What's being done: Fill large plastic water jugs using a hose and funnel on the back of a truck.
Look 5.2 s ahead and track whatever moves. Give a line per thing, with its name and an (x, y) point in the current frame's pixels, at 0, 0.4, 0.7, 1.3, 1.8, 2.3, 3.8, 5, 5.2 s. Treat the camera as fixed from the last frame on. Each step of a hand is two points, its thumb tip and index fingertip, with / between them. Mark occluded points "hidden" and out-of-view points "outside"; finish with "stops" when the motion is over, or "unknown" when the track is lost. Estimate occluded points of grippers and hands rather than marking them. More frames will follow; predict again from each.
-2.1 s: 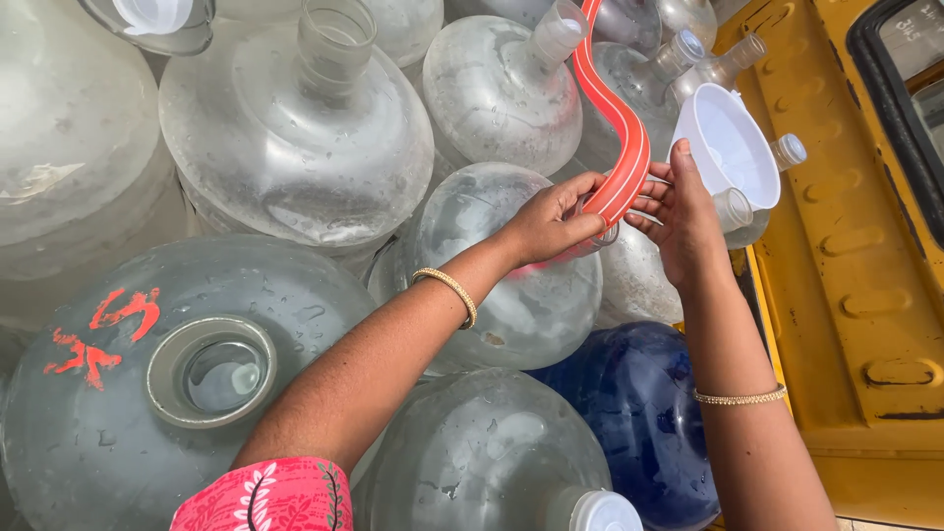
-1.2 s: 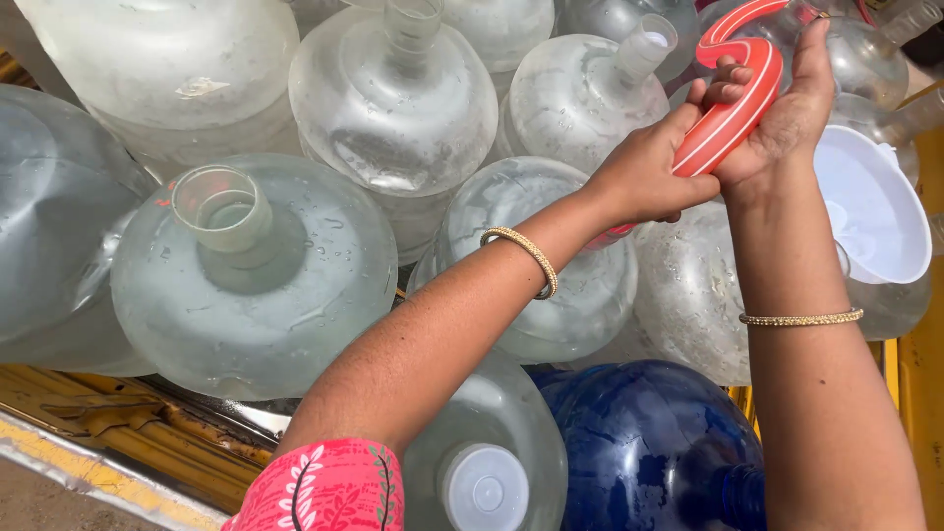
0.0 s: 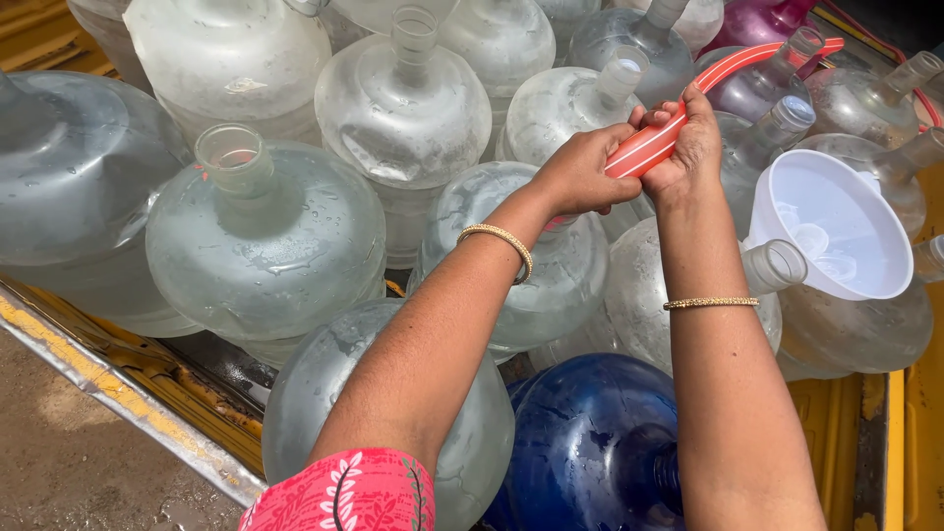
red hose with white stripes: (649, 145) (645, 146) (646, 146) (654, 148) (657, 148) (659, 148) (861, 165) (833, 242) (841, 247)
left hand: (636, 187)/(645, 149) (633, 188)/(644, 151) (632, 190)/(642, 153) (628, 186)/(631, 148) (626, 192)/(628, 166) (625, 189)/(629, 165) (838, 248)/(814, 187) (827, 299)/(834, 260) (850, 300)/(861, 268)
right hand: (697, 83)/(679, 102) (695, 82)/(674, 107) (696, 85)/(673, 109) (712, 78)/(690, 96) (715, 79)/(692, 99) (717, 81)/(697, 96) outside (820, 226)/(858, 227) (844, 237)/(845, 247)

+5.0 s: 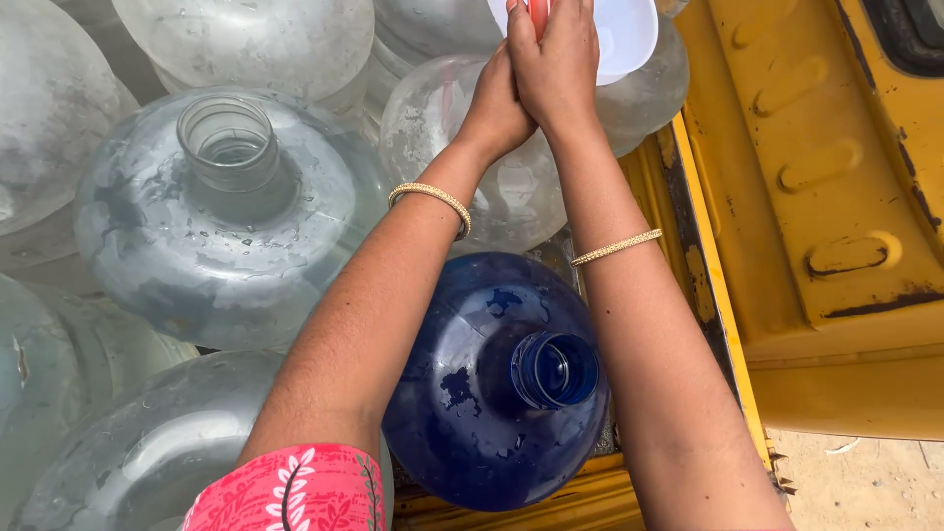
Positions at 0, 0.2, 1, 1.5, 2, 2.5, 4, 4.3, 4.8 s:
red hose with white stripes: (537, 13) (545, 16) (581, 27) (582, 27) (585, 24) (581, 25) (579, 3) stops
left hand: (559, 80)/(547, 34) (576, 71)/(572, 30) (593, 53)/(588, 16) (594, 57)/(588, 15) (591, 60)/(585, 24) stops
right hand: outside (543, 1)/(550, 13) outside/(566, 1) outside/(567, 8) (560, 3)/outside (561, 7)/outside (552, 7)/outside stops

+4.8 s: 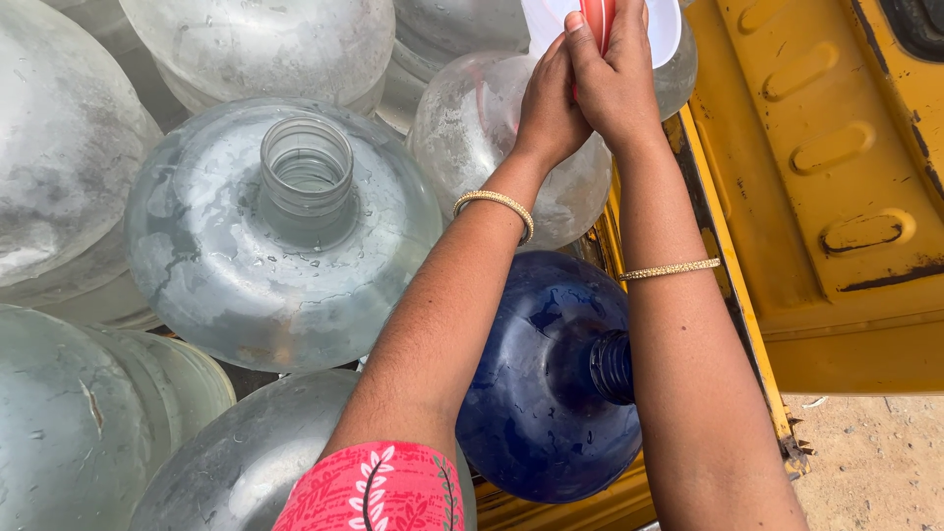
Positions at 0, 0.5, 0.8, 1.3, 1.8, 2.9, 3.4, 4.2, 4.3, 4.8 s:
red hose with white stripes: (596, 21) (591, 32) (587, 42) (587, 64) (577, 80) (575, 68) (558, 60) (542, 77) (546, 81) (551, 77)
clear water jug with tap: hidden (792, 387) (792, 387) (792, 387) (792, 387) (710, 241) (676, 237) (657, 217) (660, 219) (666, 218)
small white plastic jug-mouth cover: hidden hidden hidden (856, 530) (856, 530) (791, 186) (787, 195) (772, 164) (780, 165) (795, 162)
left hand: (602, 74)/(599, 38) (598, 70)/(599, 38) (605, 74)/(599, 48) (609, 75)/(594, 40) (604, 78)/(585, 55) (603, 65)/(594, 51) (584, 67)/(571, 58) (572, 74)/(565, 65) (576, 76)/(567, 82) (590, 64)/(561, 85)
right hand: (574, 19)/outside (569, 21)/outside (579, 46)/(602, 25) outside/(863, 501) (868, 463)/outside (740, 161)/(796, 180) (724, 190)/(784, 181) (715, 164)/(777, 149) (737, 182)/(790, 168) (741, 376)/(682, 380)

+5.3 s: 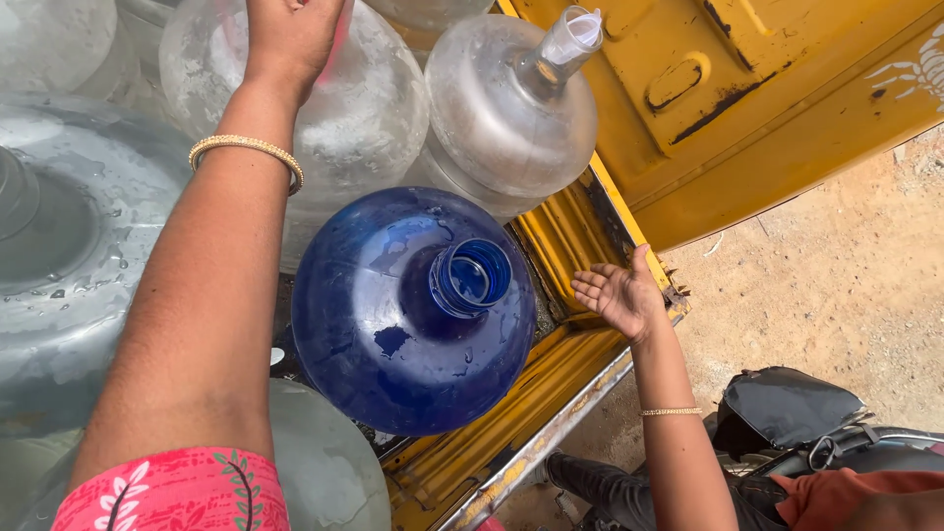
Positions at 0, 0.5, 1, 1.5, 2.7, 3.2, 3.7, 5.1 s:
red hose with white stripes: (339, 30) outside outside outside outside outside outside outside
left hand: outside/(329, 15) outside outside outside outside outside outside outside
right hand: (658, 248)/(595, 268) (663, 273)/(601, 287) (633, 185)/(599, 179) (611, 52)/(589, 36) outside outside outside outside

